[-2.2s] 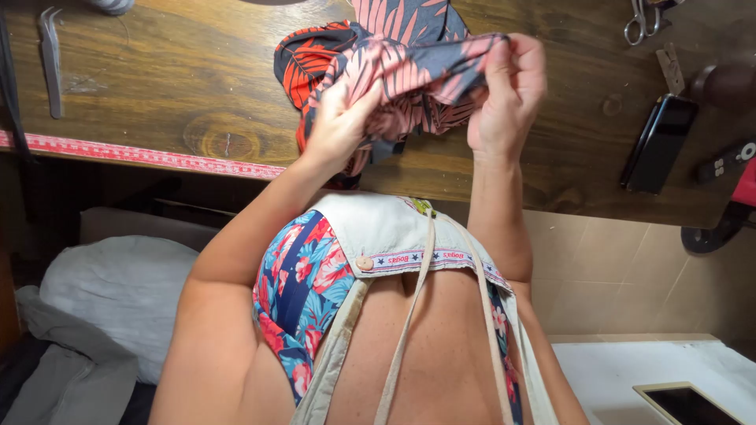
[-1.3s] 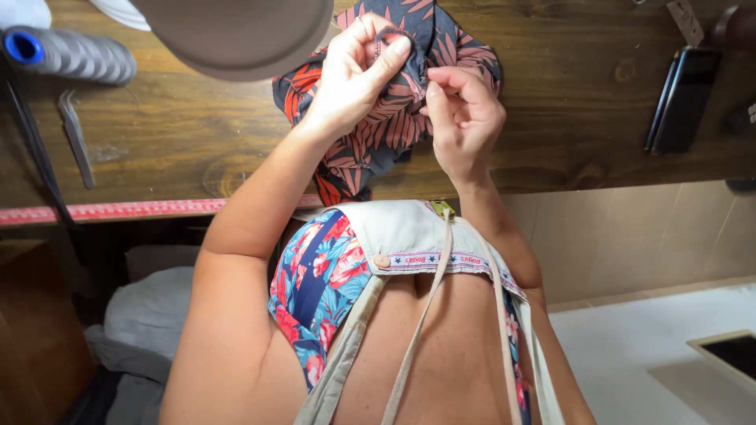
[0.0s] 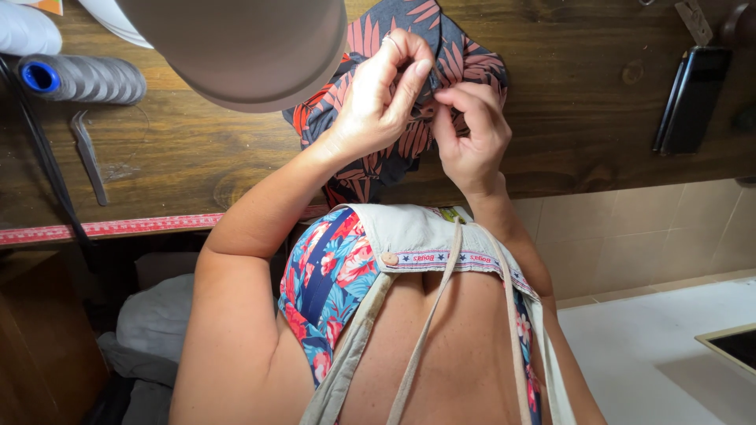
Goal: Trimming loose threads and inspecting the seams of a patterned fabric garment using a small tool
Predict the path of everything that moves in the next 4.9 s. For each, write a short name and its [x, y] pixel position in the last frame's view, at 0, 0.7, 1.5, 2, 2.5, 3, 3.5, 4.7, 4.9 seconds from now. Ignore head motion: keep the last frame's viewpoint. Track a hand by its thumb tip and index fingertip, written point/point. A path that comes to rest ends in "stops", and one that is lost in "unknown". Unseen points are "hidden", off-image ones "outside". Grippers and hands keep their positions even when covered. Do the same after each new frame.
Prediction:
yellow-handled thread snips: [449, 215] [449, 215] [449, 215] hidden hidden hidden hidden [504, 121] [497, 105]
left hand: [425, 62]/[424, 71] [448, 115]/[434, 88] [425, 51]/[434, 51] [422, 10]/[443, 40] [427, 27]/[420, 88] [449, 60]/[446, 71] [454, 82]/[450, 83] [459, 126]/[481, 86] [460, 125]/[481, 87]
right hand: [445, 98]/[443, 94] [468, 90]/[457, 81] [453, 60]/[461, 51] [469, 60]/[479, 56] [450, 62]/[460, 32] [459, 20]/[457, 30] outside/[496, 10] [518, 129]/[494, 116] [497, 101]/[537, 130]

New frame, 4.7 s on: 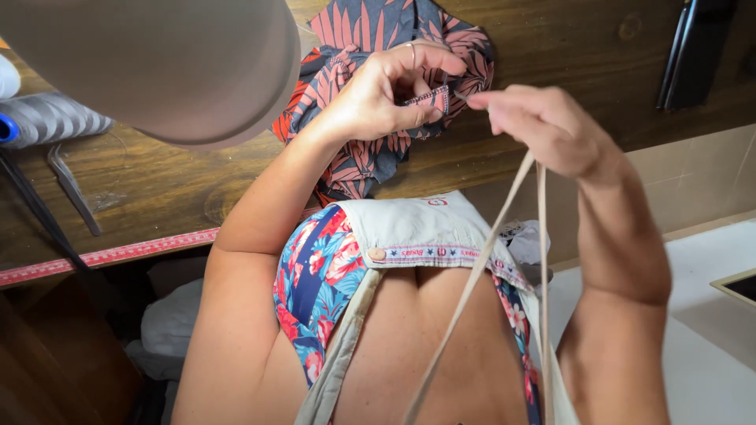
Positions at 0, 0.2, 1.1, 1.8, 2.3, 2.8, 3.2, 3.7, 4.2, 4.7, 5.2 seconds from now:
grey garment with pink leaf pattern: [390, 94] [389, 92] [386, 98] [386, 114] [369, 100] [368, 103] [372, 105] [375, 107] [380, 103] stops
yellow-handled thread snips: [475, 102] [464, 86] [454, 77] [453, 100] [423, 64] [427, 70] [424, 82] [422, 84] [424, 82] [429, 106] [434, 115]
left hand: [437, 112]/[455, 69] [437, 110]/[455, 70] [421, 106]/[439, 22] [407, 83]/outside [405, 79]/[404, 21] [403, 58]/[405, 40] [394, 60]/[371, 72] [400, 75]/[402, 56] [403, 74]/[371, 79] [410, 89]/[409, 83] [417, 99]/[419, 93]
right hand: [497, 111]/[473, 100] [473, 83]/[516, 111] [462, 75]/[470, 84] [424, 107]/[434, 114] [414, 78]/[413, 75] [450, 70]/[428, 85] [436, 84]/[430, 96] [430, 84]/[431, 99] [432, 86]/[431, 99] [441, 83]/[436, 129] [441, 91]/[444, 132]

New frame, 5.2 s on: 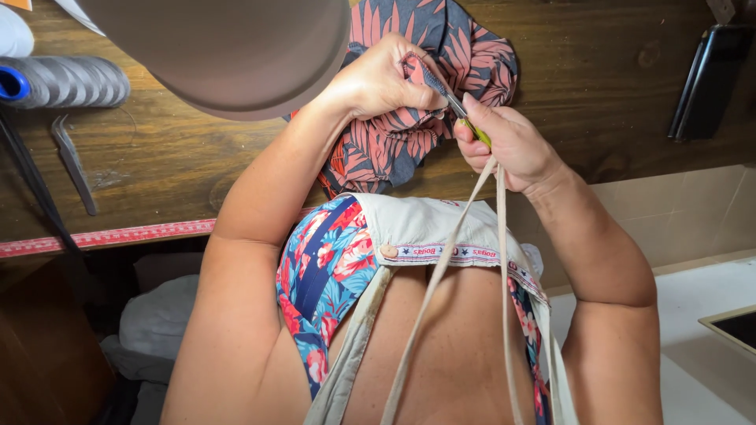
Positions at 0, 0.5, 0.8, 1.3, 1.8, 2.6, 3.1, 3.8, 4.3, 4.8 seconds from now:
left hand: [445, 102]/[447, 97] [447, 98]/[442, 98] [448, 101]/[441, 102] [449, 107]/[444, 105] [448, 115]/[455, 110] [445, 111]/[452, 110] [447, 108]/[452, 103] [449, 112]/[442, 112] [448, 113]/[436, 114] [448, 115]/[449, 113]

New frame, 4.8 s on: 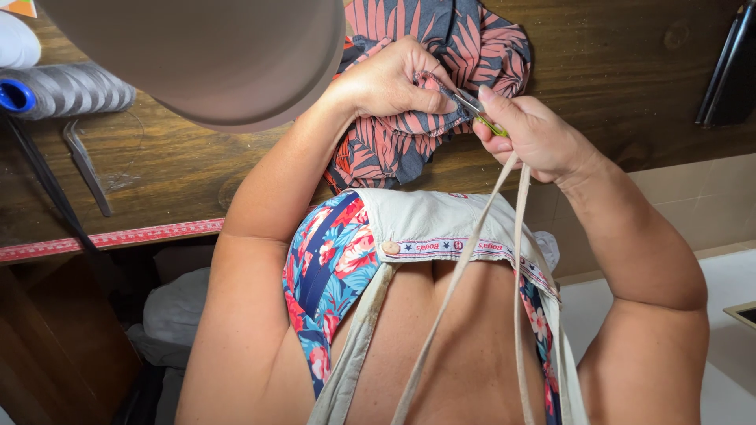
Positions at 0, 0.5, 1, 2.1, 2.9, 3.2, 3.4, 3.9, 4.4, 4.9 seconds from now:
yellow-handled thread snips: [480, 114] [472, 112] [473, 115] [465, 117] [464, 117] [461, 113] [461, 114] [457, 107] [457, 101] [463, 105]
left hand: [453, 108]/[454, 106] [443, 100]/[439, 84] [444, 97]/[444, 57] [447, 110]/[444, 57] [435, 101]/[447, 60] [432, 99]/[445, 54] [431, 101]/[445, 57] [442, 105]/[440, 96] [437, 88]/[425, 98] [446, 90]/[426, 104]
right hand: [484, 91]/[483, 138] [472, 94]/[479, 125] [476, 93]/[473, 137] [469, 101]/[466, 135] [466, 97]/[468, 136] [464, 96]/[467, 128] [464, 98]/[469, 127] [466, 101]/[472, 133] [464, 88]/[474, 123] [472, 92]/[478, 122]

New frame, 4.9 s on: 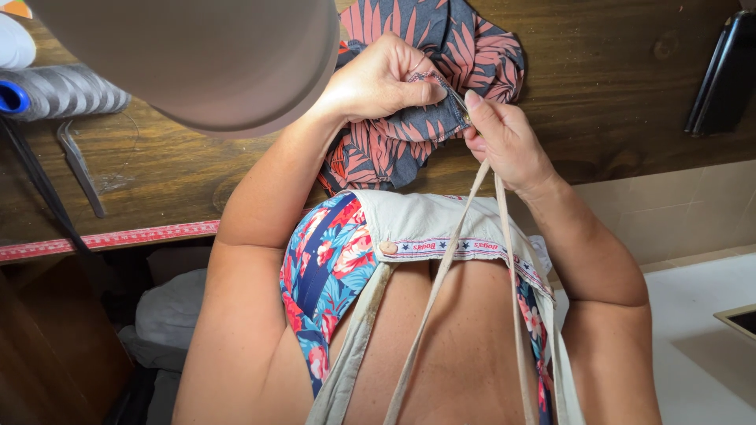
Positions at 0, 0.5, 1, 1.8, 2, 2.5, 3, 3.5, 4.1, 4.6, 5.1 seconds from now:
yellow-handled thread snips: [462, 109] [462, 110] [463, 115] [463, 122] [456, 115] [459, 113] [462, 115] [462, 115] [489, 100] [478, 119] [473, 117]
left hand: [446, 93]/[426, 107] [444, 97]/[400, 92] [449, 108]/[404, 104] [443, 112]/[407, 114] [443, 114]/[407, 119] [433, 100]/[443, 101] [435, 102]/[449, 97] [441, 107]/[446, 103] [449, 110]/[453, 99] [453, 88]/[449, 104] [452, 96]/[452, 95]
right hand: [471, 97]/[476, 126] [470, 95]/[469, 131] [469, 101]/[471, 137] [467, 106]/[468, 148] [461, 104]/[470, 145] [468, 106]/[475, 146] [467, 98]/[469, 141] [473, 109]/[476, 148] [460, 104]/[468, 117] [494, 107]/[468, 128] [487, 104]/[464, 128]

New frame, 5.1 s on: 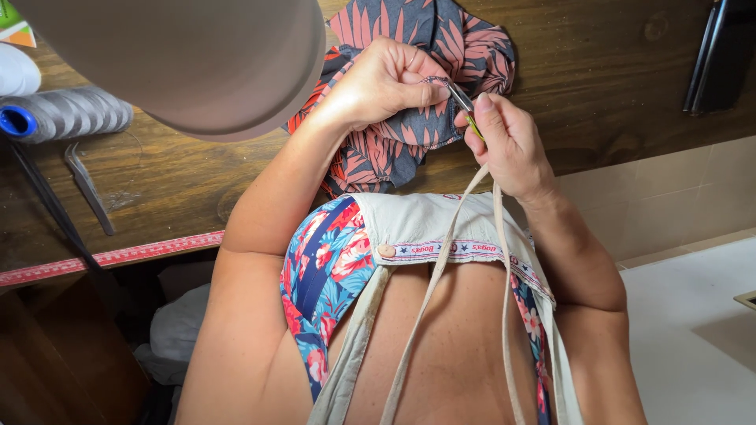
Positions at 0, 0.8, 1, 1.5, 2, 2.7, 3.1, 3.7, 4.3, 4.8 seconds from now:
yellow-handled thread snips: [469, 112] [463, 111] [466, 114] [464, 112] [455, 115] [462, 122] [459, 120] [463, 113] [461, 117] [461, 126]
left hand: [446, 92]/[447, 91] [443, 83]/[442, 109] [445, 91]/[442, 116] [442, 97]/[407, 104] [436, 110]/[421, 123] [442, 108]/[441, 108] [442, 105]/[439, 120] [445, 98]/[439, 92] [444, 100]/[444, 106] [442, 107]/[453, 108]
right hand: [482, 98]/[461, 123] [470, 97]/[460, 124] [472, 97]/[462, 126] [472, 101]/[465, 128] [462, 110]/[461, 136] [469, 109]/[462, 139] [465, 112]/[465, 140] [469, 98]/[461, 129] [467, 99]/[459, 132] [463, 106]/[453, 136]

